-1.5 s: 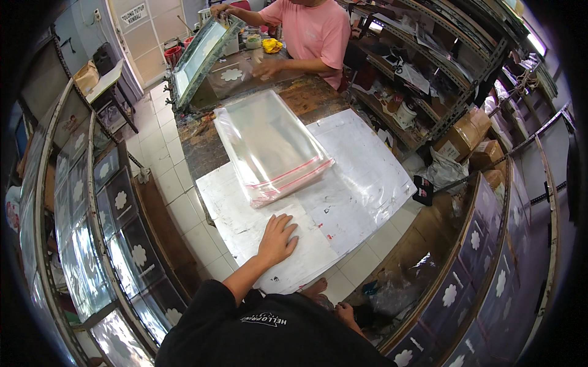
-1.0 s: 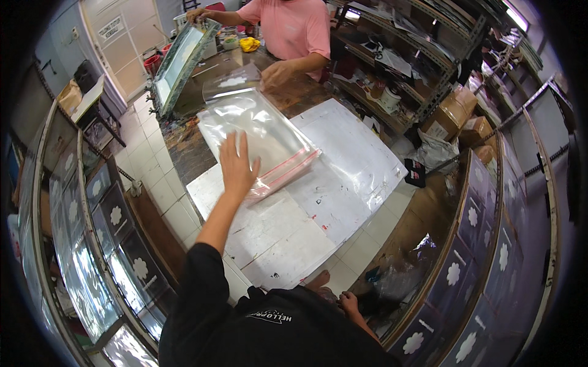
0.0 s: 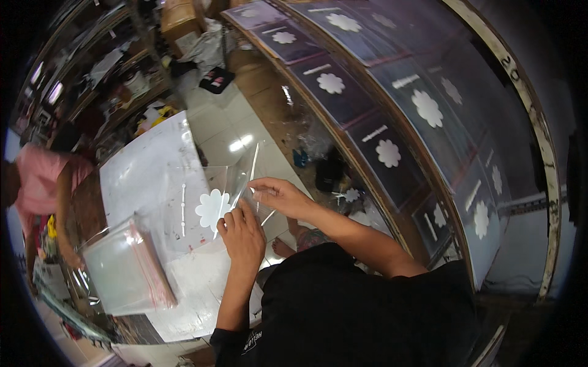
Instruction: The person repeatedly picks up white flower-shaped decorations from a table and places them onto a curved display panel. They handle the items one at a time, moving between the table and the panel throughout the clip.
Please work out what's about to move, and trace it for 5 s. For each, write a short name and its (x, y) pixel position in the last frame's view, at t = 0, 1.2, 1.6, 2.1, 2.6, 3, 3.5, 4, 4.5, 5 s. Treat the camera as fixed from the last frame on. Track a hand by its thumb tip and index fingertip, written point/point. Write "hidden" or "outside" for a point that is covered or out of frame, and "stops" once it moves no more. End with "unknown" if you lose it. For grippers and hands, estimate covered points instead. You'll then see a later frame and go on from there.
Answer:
clear plastic bag with white flower print: (214, 209) (425, 134) (427, 135) (427, 133) hidden hidden hidden hidden hidden hidden
clear plastic bag with white flower print: hidden hidden hidden hidden hidden hidden (76, 308) (76, 308) (76, 308) (130, 245)
left hand: (257, 221)/(242, 201) (232, 249)/(207, 243) (232, 249)/(207, 243) (231, 248)/(206, 240) (232, 259)/(217, 246) (238, 248)/(218, 237) (220, 283)/(201, 279) (207, 287)/(191, 283) (122, 287)/(96, 292) (161, 244)/(150, 236)
right hand: (259, 195)/(250, 188) (449, 167)/(453, 159) (450, 164)/(455, 157) (452, 164)/(458, 158) (360, 170)/(358, 164) (294, 227)/(289, 219) (332, 226)/(332, 222) (294, 221)/(293, 216) (319, 238)/(319, 232) (308, 233)/(307, 227)

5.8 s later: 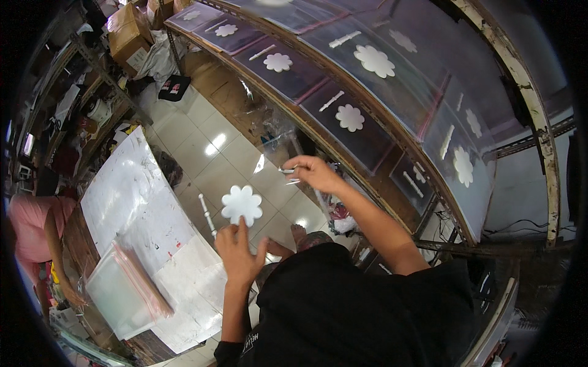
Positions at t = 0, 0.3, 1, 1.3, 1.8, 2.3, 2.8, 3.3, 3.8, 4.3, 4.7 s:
clear plastic bag with white flower print: (242, 206) (289, 155) (345, 124) (345, 121) (344, 122) (349, 118) stops
left hand: (263, 240)/(241, 218) (219, 259)/(201, 250) (222, 263)/(202, 256) (221, 263)/(202, 257) (221, 263)/(202, 257) (221, 259)/(202, 254) (232, 257)/(211, 252) (206, 300)/(191, 298) (207, 298)/(191, 296) (207, 298)/(192, 296) (189, 310)/(176, 310)
right hand: (297, 171)/(285, 166) (333, 130)/(326, 114) (386, 148)/(384, 145) (386, 141)/(385, 139) (387, 142)/(386, 139) (381, 154)/(384, 150) (301, 191)/(296, 186) (308, 231)/(307, 226) (295, 229)/(293, 224) (300, 236)/(297, 229) (295, 223)/(293, 218)

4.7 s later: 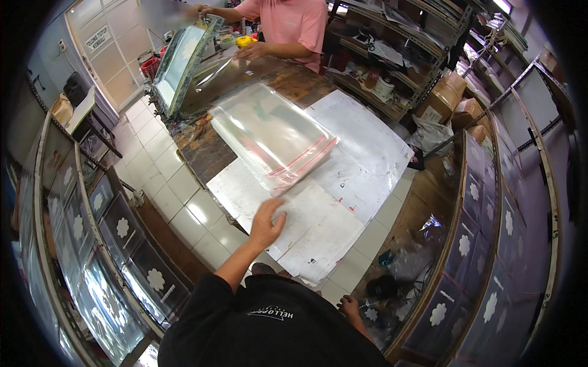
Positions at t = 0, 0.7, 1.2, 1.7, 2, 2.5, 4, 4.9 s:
clear plastic bag with white flower print: (213, 73) (301, 131) (378, 240) (377, 327) (369, 356) outside outside outside
left hand: (284, 216)/(282, 202) (296, 166)/(296, 165) (352, 287)/(373, 280) (328, 322)/(347, 315) (313, 328)/(324, 322) (285, 318)/(288, 313) (300, 323)/(303, 317) (303, 238)/(305, 221)
right hand: (341, 298)/(342, 296) (340, 302)/(342, 298) (388, 277)/(390, 267) (381, 366)/(384, 360) outside outside (405, 362)/(408, 359) (348, 317)/(348, 316)

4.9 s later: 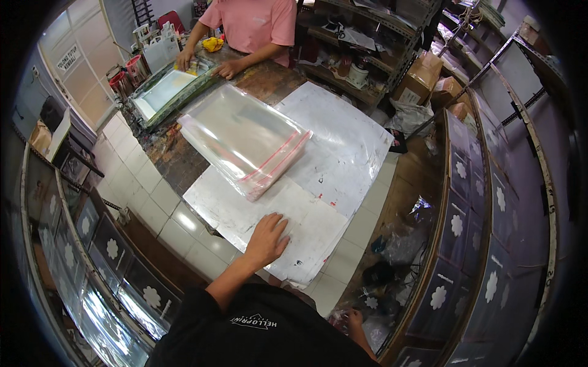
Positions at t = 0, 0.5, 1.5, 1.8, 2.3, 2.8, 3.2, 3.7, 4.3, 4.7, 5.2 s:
clear plastic bag with white flower print: hidden (176, 93) (176, 93) (221, 115) (332, 221) (337, 318) outside hidden hidden hidden hidden
left hand: (287, 240)/(286, 221) (289, 238)/(288, 222) (255, 176)/(248, 152) (240, 162)/(240, 156) (308, 256)/(327, 251) (337, 309)/(352, 308) outside (368, 352)/(383, 349) (335, 349)/(341, 348) (332, 349)/(338, 348) (328, 348)/(334, 347)
right hand: (347, 310)/(347, 309) (329, 310)/(330, 307) (328, 318)/(327, 317) (314, 303)/(315, 302) (339, 269)/(341, 251) (352, 292)/(352, 292) (408, 359)/(410, 351) unknown

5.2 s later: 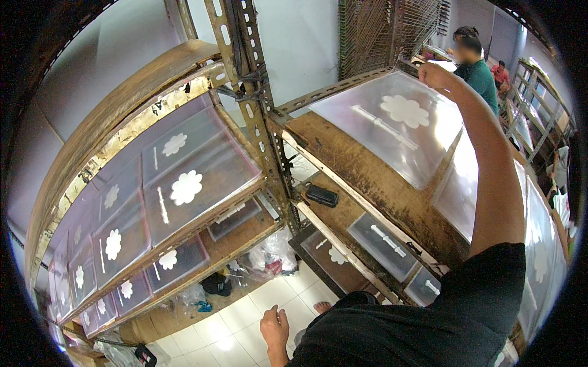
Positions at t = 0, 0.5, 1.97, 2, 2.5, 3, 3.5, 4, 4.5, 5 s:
left hand: (283, 312)/(277, 307) (288, 323)/(282, 317) outside outside outside unknown
right hand: (429, 79)/(424, 80) (392, 43)/(394, 40) (337, 339)/(335, 340) (338, 339)/(337, 340) (330, 335)/(328, 334) (326, 336)/(324, 334) (330, 335)/(328, 333) outside outside outside

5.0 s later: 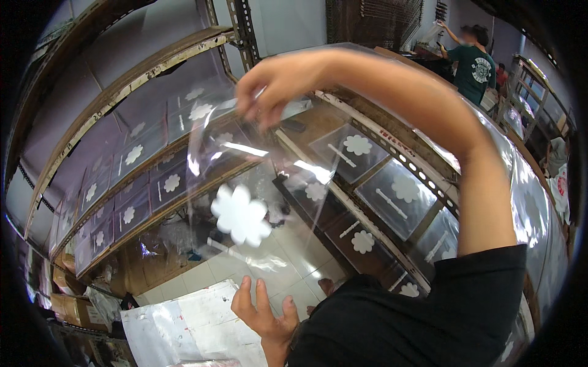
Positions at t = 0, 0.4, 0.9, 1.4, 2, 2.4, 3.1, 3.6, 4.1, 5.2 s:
clear plastic bag with white flower print: (241, 215) (372, 95) (401, 96) (404, 98) (403, 97) (403, 95) hidden hidden hidden (467, 120)
clear plastic bag with white flower print: hidden hidden hidden hidden hidden hidden hidden hidden outside (260, 304)
left hand: (287, 296)/(259, 282) (282, 269)/(270, 258) (297, 260)/(289, 252) (296, 258)/(289, 250) (299, 261)/(292, 253) (303, 265)/(296, 257) (313, 303)/(302, 298) outside outside (371, 349)/(336, 345)
right hand: (259, 112)/(246, 114) (409, 49)/(403, 49) (425, 71)/(423, 71) (423, 71)/(423, 72) (426, 75)/(425, 76) (429, 79)/(427, 81) (316, 60)/(300, 59) (238, 338)/(227, 338) (304, 327)/(298, 327) (284, 302)/(268, 300)

